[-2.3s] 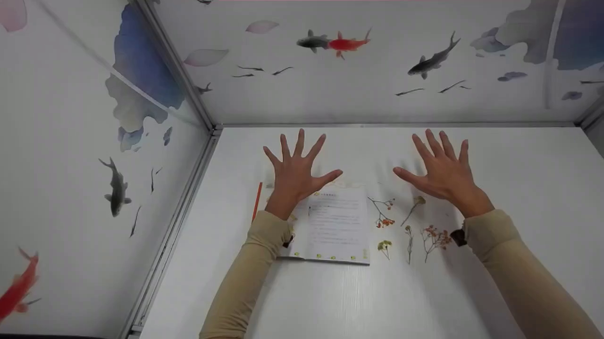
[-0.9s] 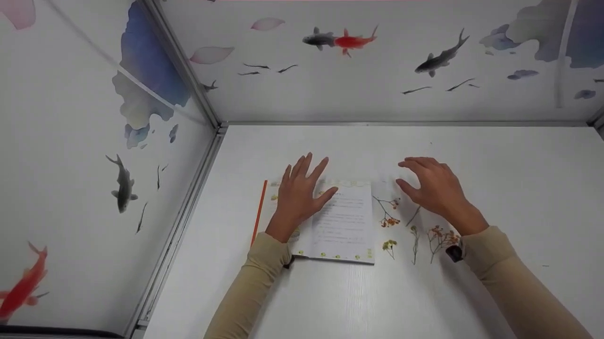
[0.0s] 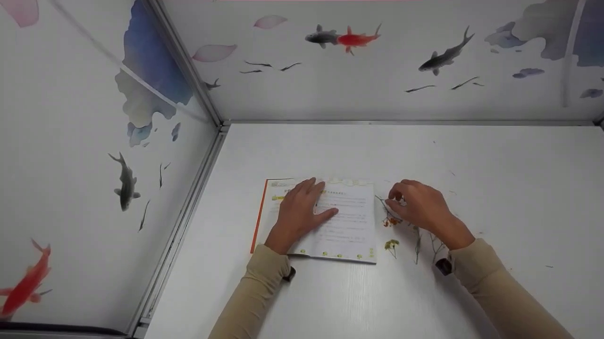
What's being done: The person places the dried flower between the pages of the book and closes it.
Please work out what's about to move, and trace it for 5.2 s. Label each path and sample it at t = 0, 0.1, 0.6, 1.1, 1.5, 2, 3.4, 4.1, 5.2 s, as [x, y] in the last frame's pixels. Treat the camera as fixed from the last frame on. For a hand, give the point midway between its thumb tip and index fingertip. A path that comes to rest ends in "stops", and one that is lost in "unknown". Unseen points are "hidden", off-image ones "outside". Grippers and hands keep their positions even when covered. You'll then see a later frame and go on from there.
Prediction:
dried sprig with orange buds: [388, 213] [388, 213] [386, 209] [386, 207] [387, 205] [387, 201] [336, 205] [342, 208] [342, 208]
right hand: [393, 203] [392, 206] [393, 212] [396, 212] [398, 211] [398, 208] [346, 210] [371, 195] [371, 196]

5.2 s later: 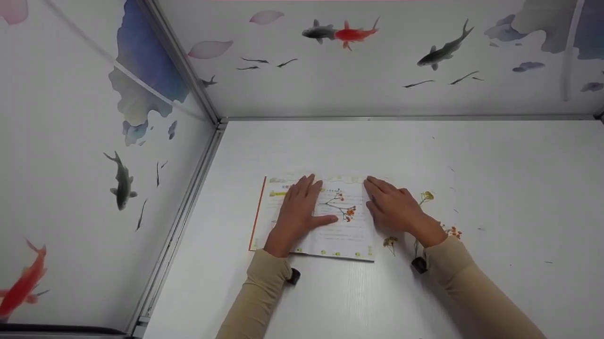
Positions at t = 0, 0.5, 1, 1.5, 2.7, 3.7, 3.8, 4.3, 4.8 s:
dried sprig with orange buds: [341, 207] [341, 207] [341, 207] [341, 207] [341, 207] [327, 196] [325, 195] hidden hidden
left hand: [333, 200] [373, 242] [380, 245] [379, 239] [364, 233] [351, 225] [346, 223] [305, 212] [273, 214]

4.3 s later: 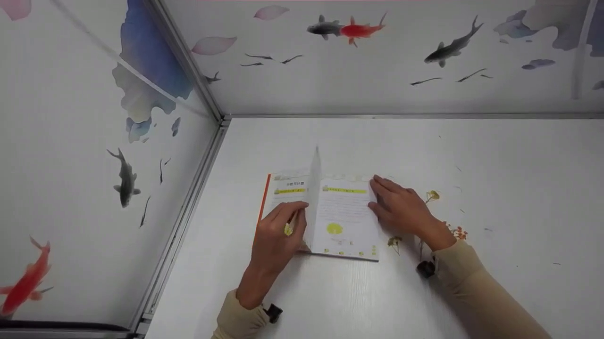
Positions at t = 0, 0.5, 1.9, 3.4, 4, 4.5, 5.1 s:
long-stemmed yellow dried flower: [430, 198] [430, 198] [430, 198] hidden [429, 196] [417, 210] [413, 209]
left hand: [310, 211] [277, 212] [281, 223] [331, 224] stops

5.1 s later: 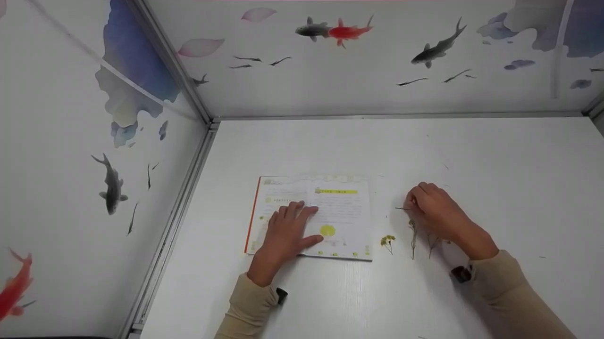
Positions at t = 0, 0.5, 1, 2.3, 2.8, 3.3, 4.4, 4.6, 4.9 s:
long-stemmed yellow dried flower: [404, 208] [404, 209] [403, 208] [350, 202] [326, 217] [339, 211] [348, 209] stops
left hand: [323, 223] [323, 223] [323, 223] [323, 222] [325, 223] [325, 223] [339, 225] [362, 236] [371, 235]
right hand: [413, 205] [418, 209] [418, 210] [362, 201] [338, 209] [349, 203] [365, 193] stops

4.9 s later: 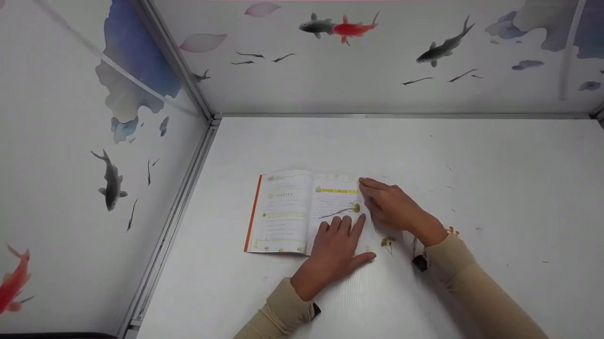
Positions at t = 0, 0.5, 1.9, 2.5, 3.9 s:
long-stemmed yellow dried flower: [349, 210] [349, 210] [332, 194] hidden hidden
left hand: [372, 236] [369, 227] [349, 209] [306, 203] [274, 218]

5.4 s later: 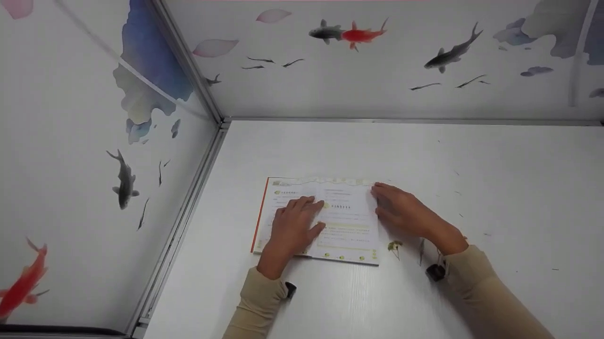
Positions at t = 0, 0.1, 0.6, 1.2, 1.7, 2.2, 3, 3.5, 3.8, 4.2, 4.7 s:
short yellow-green dried flower: [394, 248] [394, 248] [394, 248] [394, 248] [394, 248] [395, 245] [396, 244] [395, 241] [391, 227] [375, 216] [354, 207]
right hand: [379, 201] [382, 204] [402, 251] [413, 258] [409, 260] [409, 259] [418, 251] [418, 246] [415, 233] [396, 221] [375, 210]

